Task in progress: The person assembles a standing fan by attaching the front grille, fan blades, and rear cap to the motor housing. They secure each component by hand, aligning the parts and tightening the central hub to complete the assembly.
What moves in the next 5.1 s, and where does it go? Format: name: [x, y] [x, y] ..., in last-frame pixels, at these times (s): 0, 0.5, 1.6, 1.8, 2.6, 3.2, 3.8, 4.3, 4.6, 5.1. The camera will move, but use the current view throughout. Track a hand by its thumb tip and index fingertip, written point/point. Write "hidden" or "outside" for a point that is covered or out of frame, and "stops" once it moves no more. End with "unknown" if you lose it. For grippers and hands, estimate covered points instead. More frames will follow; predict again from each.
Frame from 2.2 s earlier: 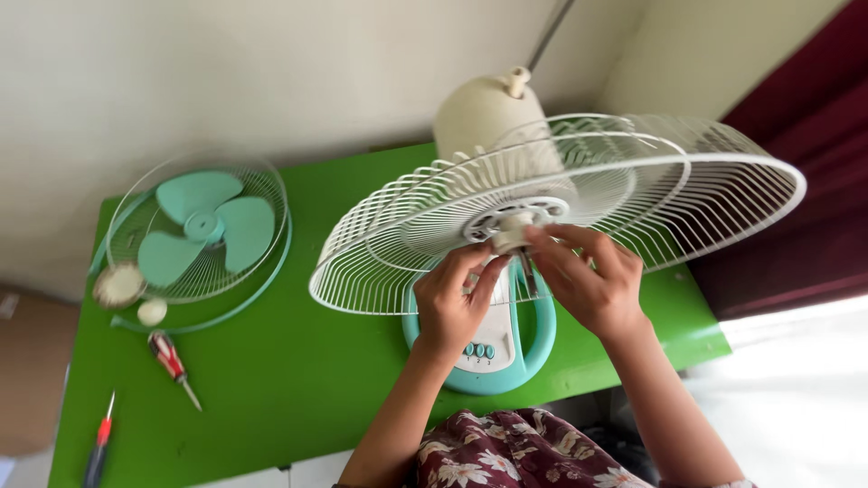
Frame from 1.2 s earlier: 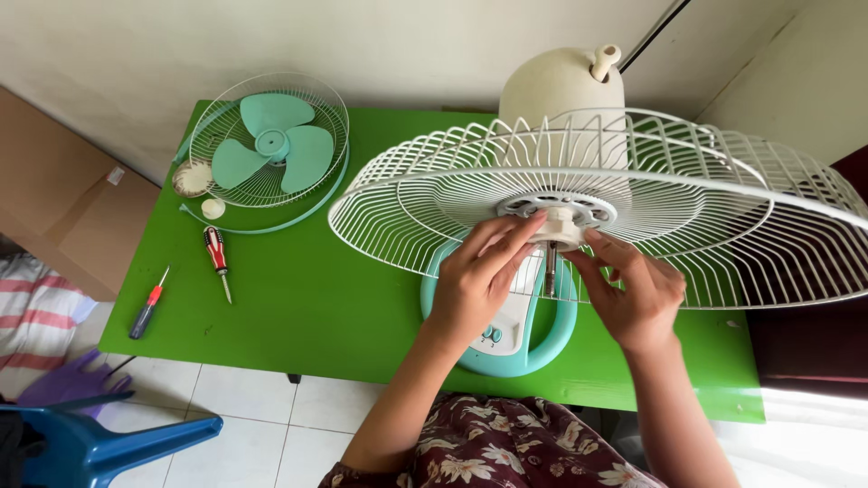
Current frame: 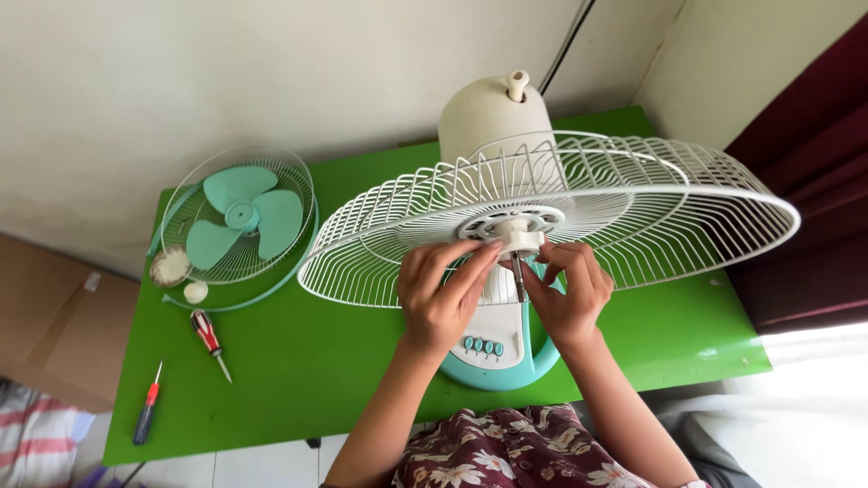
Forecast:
white plastic grille lock nut: [515, 240] [531, 200] [555, 201] [543, 198] [497, 228] [491, 199] [489, 189] [495, 184] [501, 182] [490, 196]
white and teal fan with rear wire grille: [513, 221] [528, 185] [556, 187] [539, 186] [491, 210] [487, 186] [484, 174] [492, 168] [494, 171] [487, 182]
left hand: [494, 257]/[497, 241] [534, 224]/[537, 203] [507, 237]/[513, 213] [501, 244]/[510, 219] [522, 236]/[499, 228] [537, 236]/[538, 226] [524, 197]/[498, 177] [524, 208]/[465, 184] [549, 206]/[535, 183] [436, 242]/[377, 219]
right hand: [521, 259]/[544, 252] [548, 233]/[566, 213] [557, 253]/[570, 224] [567, 247]/[589, 218] [681, 201]/[664, 195] [683, 195]/[659, 190] [687, 180]/[659, 183] [696, 174]/[673, 170] [701, 173]/[684, 164] [719, 243]/[826, 278]

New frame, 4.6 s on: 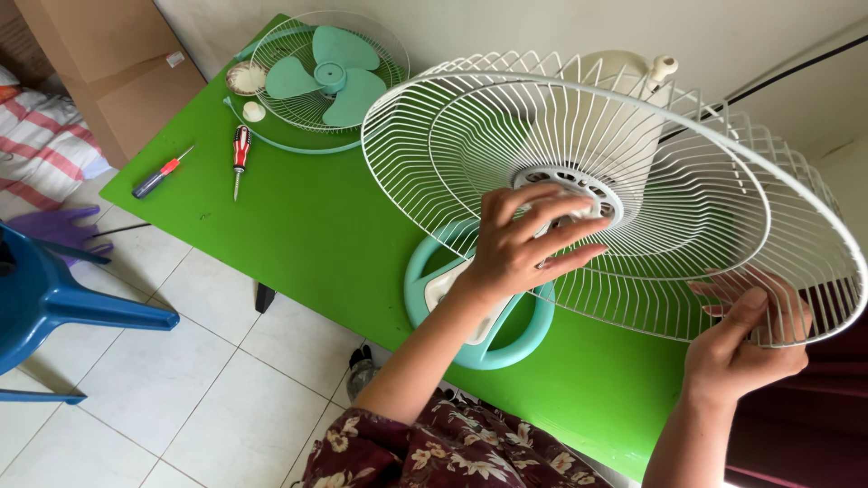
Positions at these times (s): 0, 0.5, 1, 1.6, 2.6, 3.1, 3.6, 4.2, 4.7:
white plastic grille lock nut: [570, 207] [568, 206] [522, 224] [548, 212] [535, 206] [524, 210] [528, 218] [525, 197] [525, 197]
white and teal fan with rear wire grille: [570, 194] [572, 192] [523, 210] [540, 195] [536, 193] [527, 199] [528, 208] [519, 190] [525, 180]
left hand: [601, 252]/[602, 222] [493, 226]/[458, 174] [399, 134]/[441, 86] [407, 119]/[461, 60] [398, 103]/[443, 48] [388, 110]/[423, 69] [400, 117]/[434, 80] [402, 118]/[419, 81] [438, 286]/[433, 279]
right hand: [765, 286]/[749, 273] [753, 358]/[848, 437] [547, 253]/[542, 229] [525, 242]/[578, 254] [531, 239]/[560, 211] [522, 238]/[546, 214] [511, 229]/[555, 214] [537, 269]/[568, 253] [549, 276]/[564, 258]

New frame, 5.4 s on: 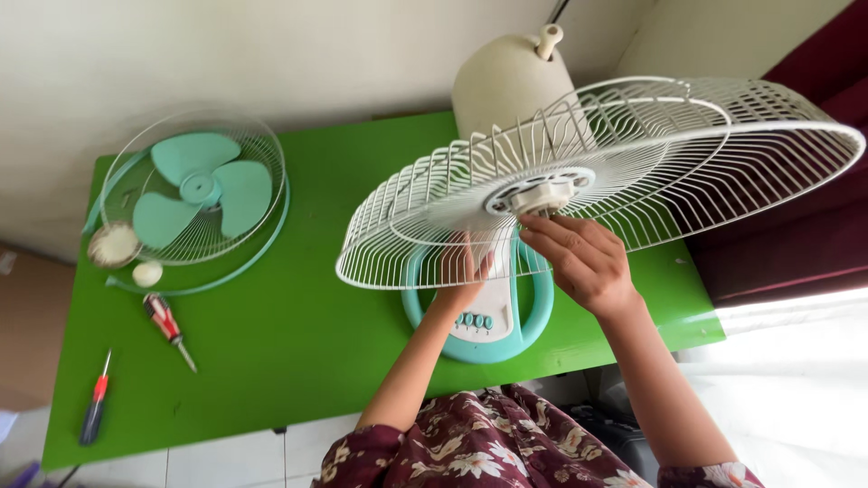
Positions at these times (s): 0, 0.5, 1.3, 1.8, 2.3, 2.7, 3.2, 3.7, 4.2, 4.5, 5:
white plastic grille lock nut: [538, 199] [524, 205] [511, 194] [509, 207] [486, 212] [479, 189] [483, 182] [486, 171] [464, 183] [456, 193] [465, 185]
white and teal fan with rear wire grille: [538, 190] [523, 202] [483, 167] [504, 195] [472, 191] [466, 173] [469, 167] [477, 154] [461, 168] [461, 178] [466, 173]
left hand: [494, 256]/[470, 228] [508, 245]/[492, 220] [470, 251]/[442, 223] [487, 286]/[479, 254] [504, 216]/[496, 209] [463, 217]/[493, 199] [501, 188]/[465, 174] [484, 187]/[513, 176] [463, 234]/[457, 211] [480, 260]/[460, 217] [482, 253]/[462, 211]
right hand: [546, 238]/[529, 229] [530, 241]/[519, 231] [526, 232]/[501, 220] [628, 239]/[680, 232] [648, 186]/[646, 166] [650, 184]/[640, 168] [649, 192]/[644, 171] [653, 194]/[655, 171] [505, 222]/[498, 215] [477, 199]/[473, 179] [480, 193]/[481, 173]

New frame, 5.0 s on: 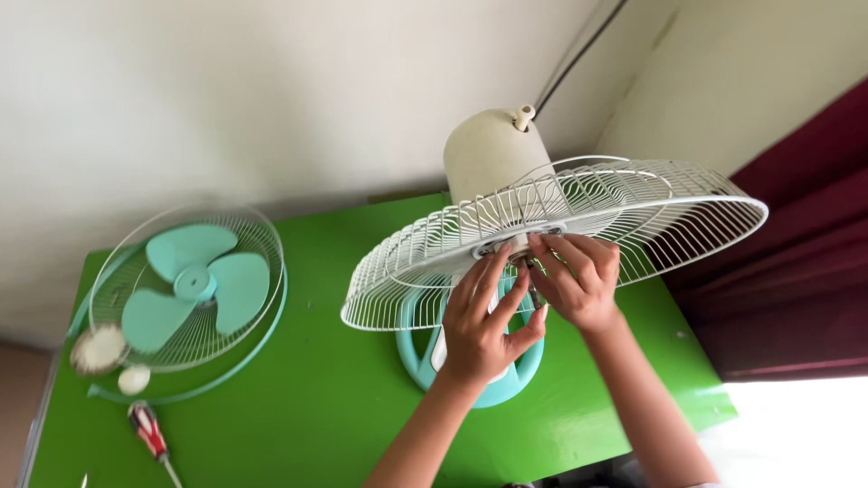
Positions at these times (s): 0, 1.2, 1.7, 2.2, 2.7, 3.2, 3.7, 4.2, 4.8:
white plastic grille lock nut: [523, 247] [528, 242] [520, 221] [510, 215] [514, 217] [499, 220] [500, 228] stops
white and teal fan with rear wire grille: [521, 237] [526, 235] [520, 215] [508, 209] [514, 210] [499, 209] [503, 215] stops
left hand: [542, 305]/[526, 268] [541, 307]/[526, 269] [542, 284]/[528, 247] [531, 284]/[515, 246] [533, 288]/[521, 247] [529, 283]/[509, 246] [526, 283]/[513, 248] [496, 274]/[489, 243] [497, 238]/[486, 233]
right hand: [527, 255]/[533, 237] [545, 258]/[562, 238] [544, 233]/[547, 214] [538, 233]/[536, 218] [538, 232]/[547, 222] [550, 227]/[508, 212] [553, 233]/[508, 220] [550, 237]/[510, 221] [534, 233]/[502, 220]

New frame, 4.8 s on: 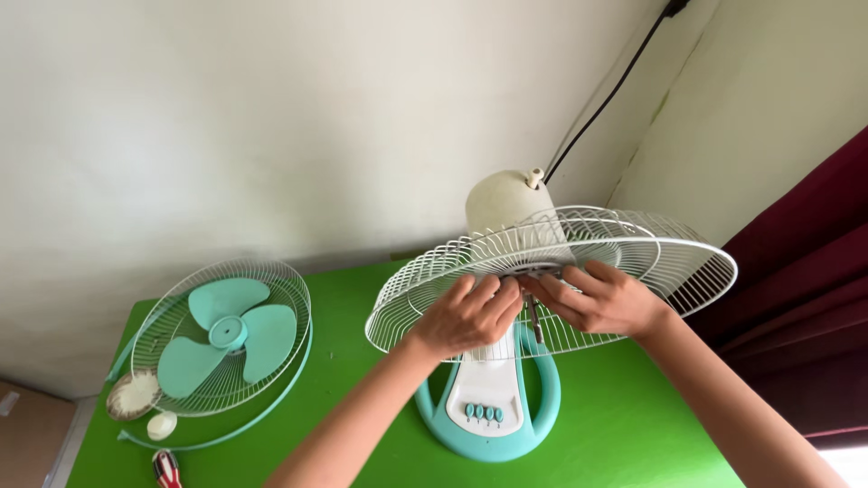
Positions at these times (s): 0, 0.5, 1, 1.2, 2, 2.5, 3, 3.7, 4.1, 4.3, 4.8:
white plastic grille lock nut: [522, 282] [525, 279] [589, 298] [589, 298] [589, 298] [589, 298] hidden hidden hidden hidden hidden
white and teal fan with rear wire grille: [525, 271] [515, 259] [385, 412] stops
left hand: [515, 294]/[506, 288] [505, 293]/[498, 287] [496, 358]/[500, 324] [499, 399]/[500, 365] [479, 408]/[489, 362] outside outside outside outside outside outside
right hand: [550, 293]/[522, 277] [553, 288]/[522, 270] [568, 357]/[578, 330] [565, 378]/[561, 350] [558, 390]/[562, 354] outside outside outside outside outside/[1, 444] [30, 395]/[66, 375]

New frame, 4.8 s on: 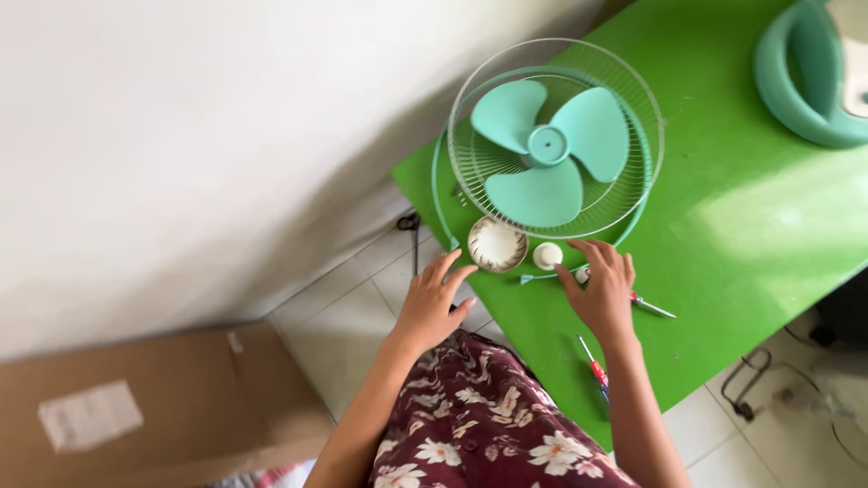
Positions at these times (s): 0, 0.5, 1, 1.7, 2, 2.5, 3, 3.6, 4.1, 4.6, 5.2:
teal three-blade fan propeller: [548, 145] [548, 145] [534, 215] [603, 307] [660, 418] outside outside outside outside outside outside
left hand: [472, 302]/[471, 268] [489, 217]/[501, 196] [500, 211]/[517, 175] [601, 294]/[627, 251] [692, 464]/[708, 414] outside outside outside outside outside outside
right hand: [557, 270]/[572, 243] [547, 234]/[573, 213] [563, 250]/[566, 250] [662, 387]/[660, 385] outside outside outside outside outside outside outside

